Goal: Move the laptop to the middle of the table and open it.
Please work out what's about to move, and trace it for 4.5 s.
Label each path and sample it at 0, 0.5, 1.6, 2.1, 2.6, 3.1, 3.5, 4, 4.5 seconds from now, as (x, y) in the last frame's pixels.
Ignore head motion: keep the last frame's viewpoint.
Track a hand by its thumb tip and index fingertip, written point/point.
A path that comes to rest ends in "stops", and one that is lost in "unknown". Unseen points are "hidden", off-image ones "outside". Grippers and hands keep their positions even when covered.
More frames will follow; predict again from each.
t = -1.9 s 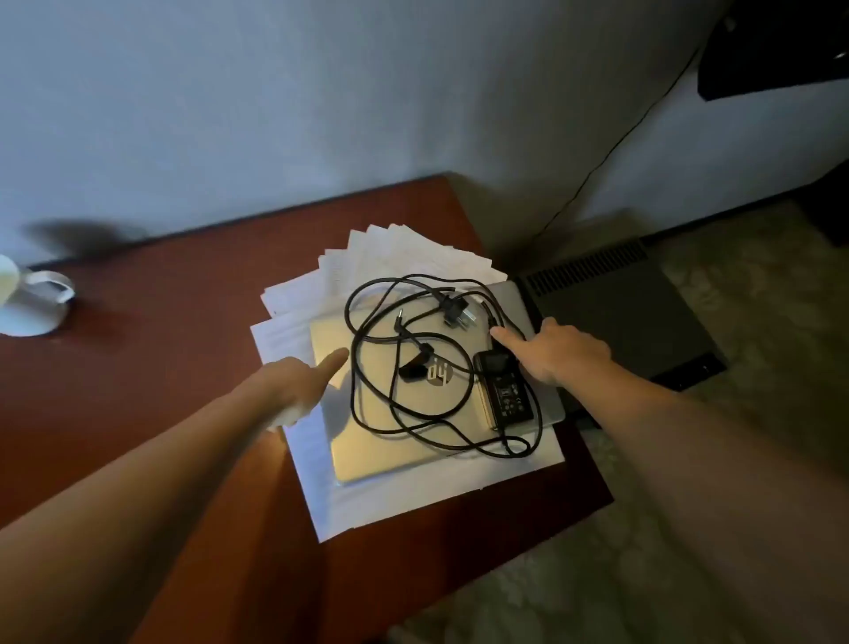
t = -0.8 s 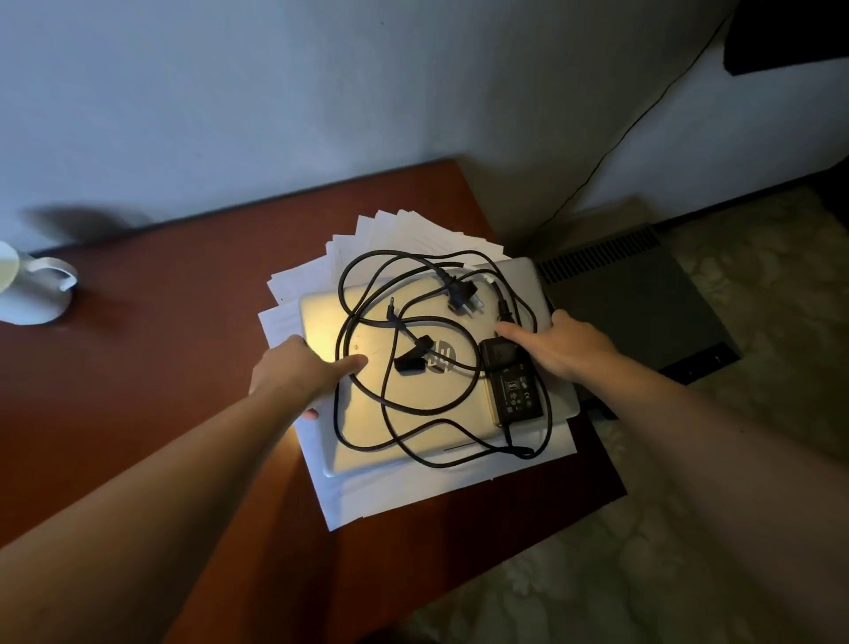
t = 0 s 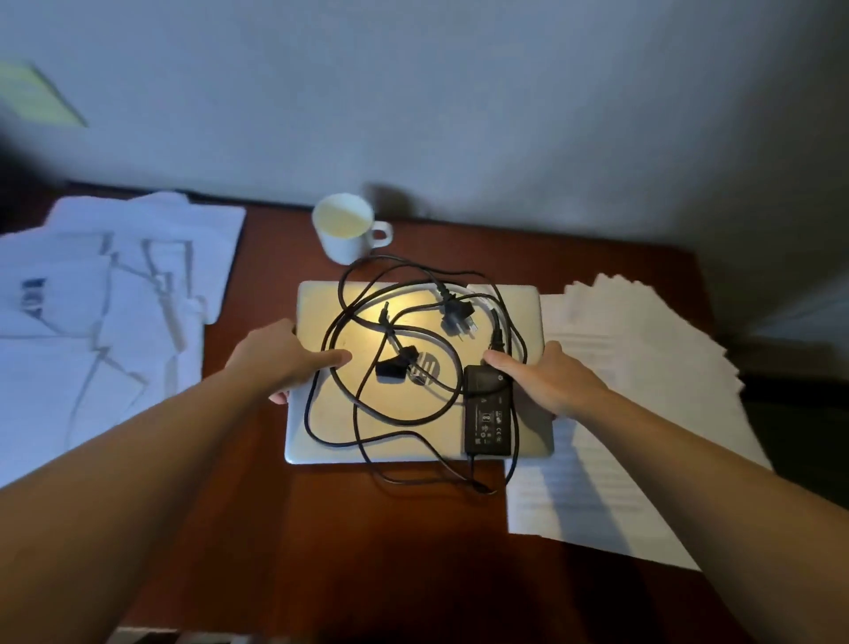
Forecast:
silver HP laptop: (421, 372) (331, 388) (340, 383) stops
black laptop charger with cable: (427, 372) (354, 391) (361, 388) (349, 387) (170, 359) (157, 364) (131, 356) (119, 355) (119, 355)
left hand: (349, 354)/(297, 345) (267, 371)/(219, 362) (283, 385)/(293, 390) (295, 387)/(309, 376) (66, 358)/(89, 341) (57, 345)/(47, 345) (116, 297)/(89, 235) (370, 370)/(374, 337) (382, 375)/(384, 337)
right hand: (484, 351)/(542, 351) (383, 368)/(451, 378) (364, 394)/(415, 362) (344, 379)/(393, 363) (140, 344)/(215, 319) (119, 355)/(176, 335) (184, 332)/(212, 336) (426, 381)/(435, 396) (407, 367)/(426, 332)

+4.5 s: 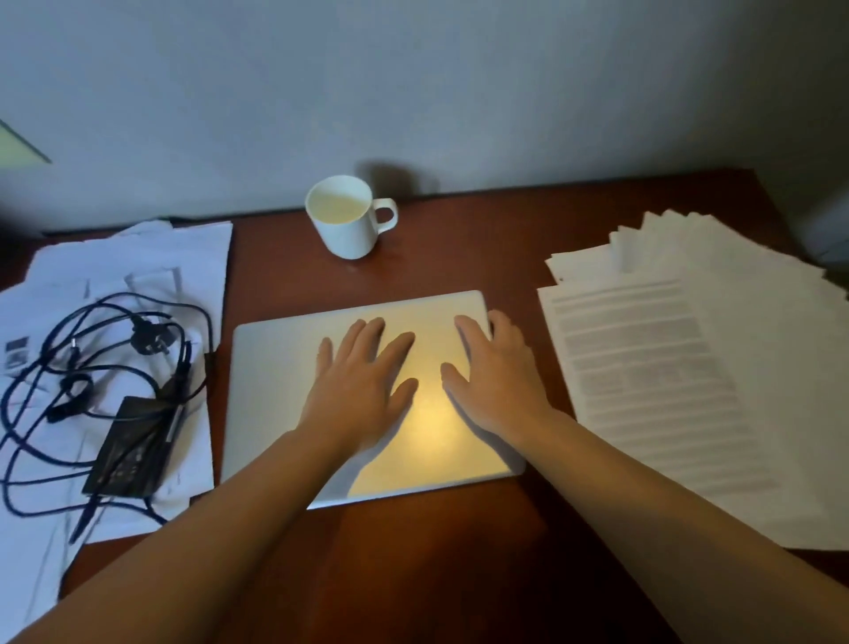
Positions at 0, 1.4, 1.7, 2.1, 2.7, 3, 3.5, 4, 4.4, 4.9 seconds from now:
silver HP laptop: (367, 396) (367, 396) (367, 396) (363, 402) (362, 411) (366, 421) (359, 408) (353, 382) (359, 358) (358, 344)
left hand: (415, 374)/(408, 331) (322, 528)/(294, 449) (369, 507)/(359, 447) (373, 506)/(370, 443) (360, 500)/(351, 438) (332, 439)/(321, 410) (313, 456)/(358, 409) (335, 352)/(356, 310) (377, 250)/(320, 158) (371, 199)/(317, 110)
right hand: (443, 360)/(457, 315) (411, 512)/(448, 433) (401, 535)/(405, 512) (406, 544)/(410, 525) (406, 553)/(411, 505) (401, 563)/(410, 517) (373, 479)/(393, 411) (369, 481)/(407, 388) (370, 464)/(404, 388) (366, 444)/(408, 368)

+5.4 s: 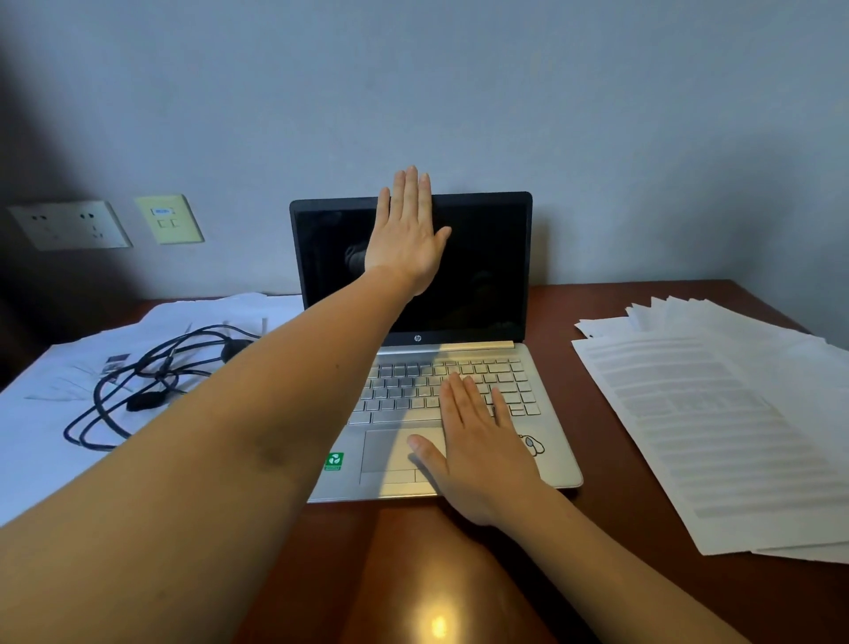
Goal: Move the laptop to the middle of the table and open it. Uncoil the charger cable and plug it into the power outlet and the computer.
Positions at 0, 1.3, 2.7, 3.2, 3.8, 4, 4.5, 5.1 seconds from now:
black laptop charger with cable: (170, 378) (180, 400) (218, 405) (202, 412) (192, 421) (199, 418) (202, 422) (182, 431)
left hand: (444, 221)/(419, 176) (233, 389)/(219, 416) (113, 401)/(97, 415) (33, 456)/outside (8, 425)/(14, 448) outside (109, 524)/(116, 521) outside
right hand: (416, 436)/(444, 376) (308, 431)/(333, 370) (244, 317)/(246, 301) (170, 300)/(155, 290) (173, 450)/(195, 432) (206, 463)/(206, 452) (205, 411)/(212, 440) (160, 469)/(193, 479)

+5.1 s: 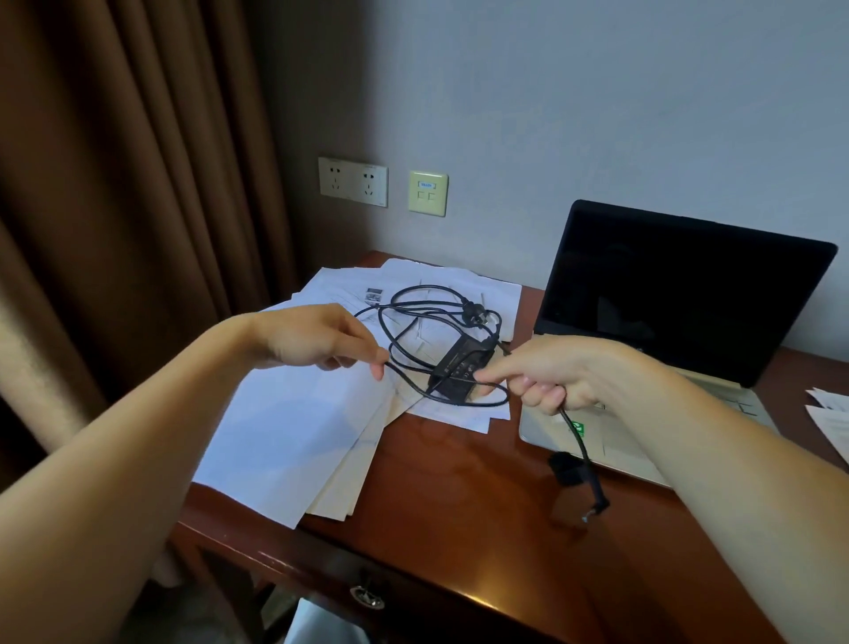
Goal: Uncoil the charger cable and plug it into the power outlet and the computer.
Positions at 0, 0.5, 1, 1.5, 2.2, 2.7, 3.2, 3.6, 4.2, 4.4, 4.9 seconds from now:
black laptop charger with cable: (448, 361) (445, 363) (443, 355) (433, 358) (443, 370) (442, 364) (455, 357) (463, 351) (453, 355) (453, 349) (454, 348)
left hand: (386, 361)/(375, 383) (404, 389)/(381, 416) (430, 299)/(434, 281) (325, 278)/(335, 290) (294, 403)/(290, 434) (293, 341)/(311, 377) (468, 361)/(437, 389) (480, 365)/(482, 374) (475, 304)/(484, 318) (446, 262)/(450, 256) (490, 355)/(495, 340)
right hand: (476, 381)/(485, 398) (483, 353)/(488, 352) (475, 289)/(454, 284) (464, 315)/(472, 328) (540, 428)/(542, 434) (508, 402)/(515, 424) (528, 399)/(527, 407) (501, 341)/(509, 364) (472, 345)/(466, 350) (487, 348)/(478, 359) (496, 347)/(484, 349)

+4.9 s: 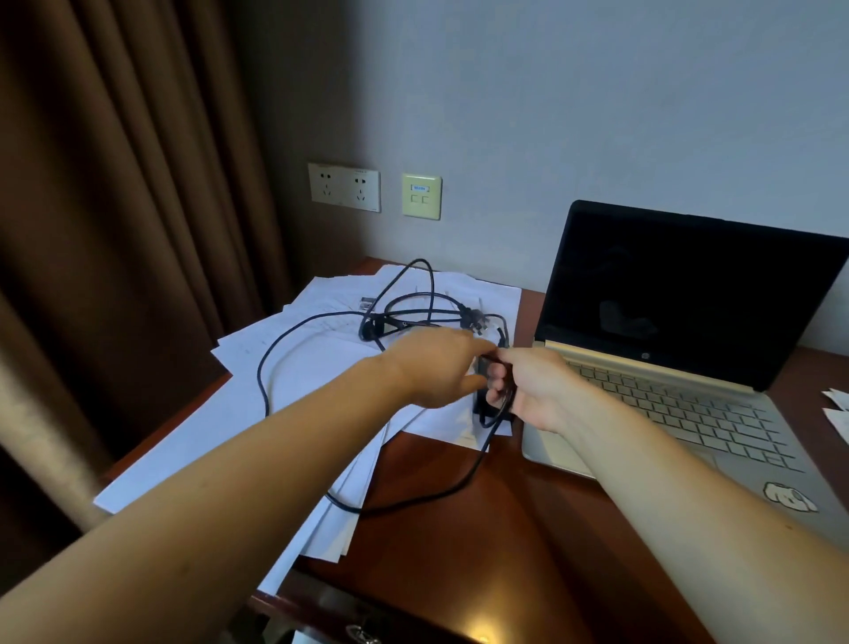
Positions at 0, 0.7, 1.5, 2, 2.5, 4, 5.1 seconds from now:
black laptop charger with cable: (451, 361) (467, 371) (468, 369) (458, 364) (448, 367) (458, 375) (459, 374)
left hand: (488, 369)/(494, 351) (484, 340)/(518, 320) (485, 336)/(530, 324) (442, 227)/(421, 230) (432, 420)/(407, 413) (436, 304)/(429, 309) (460, 322)/(451, 326)
right hand: (495, 358)/(482, 362) (512, 359)/(503, 368) (517, 352)/(503, 366) (524, 353)/(521, 360) (512, 346)/(499, 354) (505, 349)/(498, 365) (504, 361)/(498, 362)

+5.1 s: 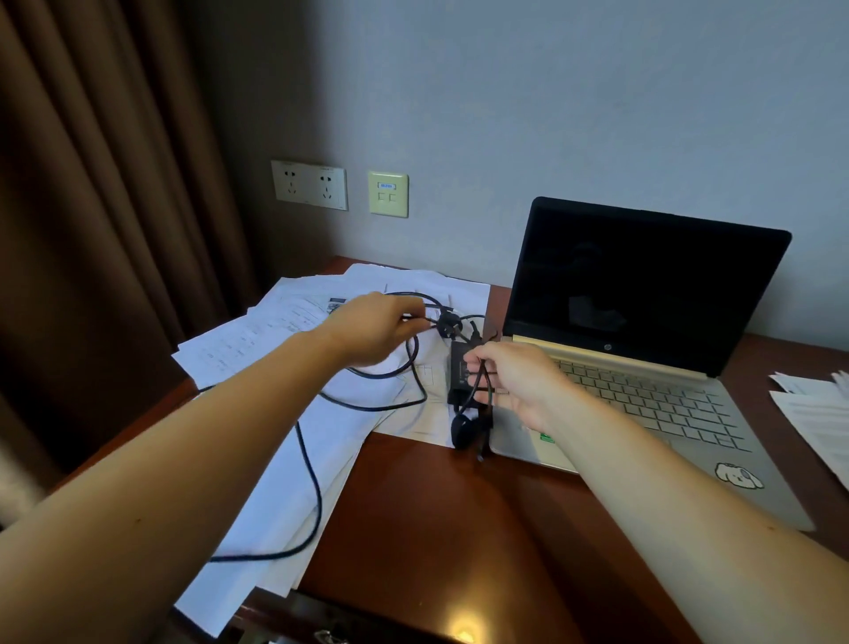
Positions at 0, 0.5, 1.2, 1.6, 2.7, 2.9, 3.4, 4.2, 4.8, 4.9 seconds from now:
black laptop charger with cable: (427, 372) (417, 360) (421, 361) (440, 367) (441, 371) (440, 370) (440, 363) (417, 338) (430, 336) (434, 336)
left hand: (426, 319)/(417, 324) (363, 226)/(362, 232) (381, 296)/(369, 303) (447, 366)/(445, 368) (457, 383)/(454, 384) (458, 388)/(455, 390) (448, 321)/(449, 328) (434, 179)/(442, 190) (381, 229)/(359, 241) (350, 245)/(330, 237)
right hand: (470, 357)/(465, 358) (476, 354)/(463, 368) (473, 350)/(467, 359) (484, 354)/(476, 357) (495, 353)/(486, 352) (491, 348)/(484, 346) (474, 352)/(467, 355) (461, 280)/(459, 298) (556, 175)/(548, 183) (600, 170)/(592, 172)

